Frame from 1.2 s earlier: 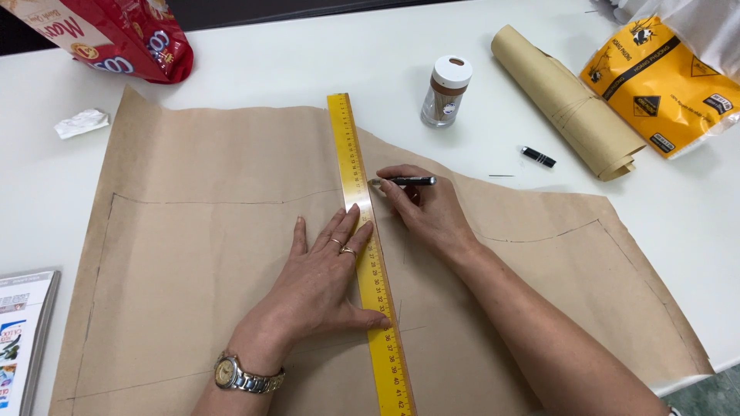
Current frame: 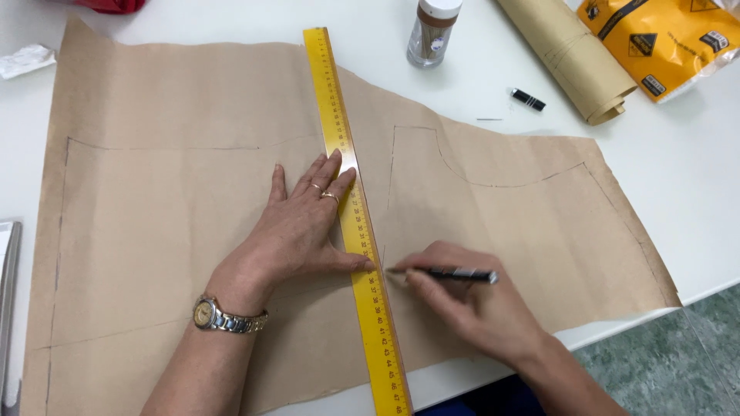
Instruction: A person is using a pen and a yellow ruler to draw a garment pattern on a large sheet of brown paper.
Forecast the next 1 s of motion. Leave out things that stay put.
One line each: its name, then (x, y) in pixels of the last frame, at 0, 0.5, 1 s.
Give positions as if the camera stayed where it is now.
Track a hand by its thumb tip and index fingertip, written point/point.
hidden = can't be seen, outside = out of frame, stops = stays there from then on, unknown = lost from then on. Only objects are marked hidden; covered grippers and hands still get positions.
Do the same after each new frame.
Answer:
yellow ruler: (356, 220) (357, 200) (366, 196)
black pen: (445, 274) (466, 185) (462, 184)
left hand: (372, 270)/(351, 170) (384, 262)/(367, 172) (377, 267)/(379, 183)
right hand: (409, 277)/(394, 272) (444, 174)/(428, 162) (441, 172)/(425, 165)

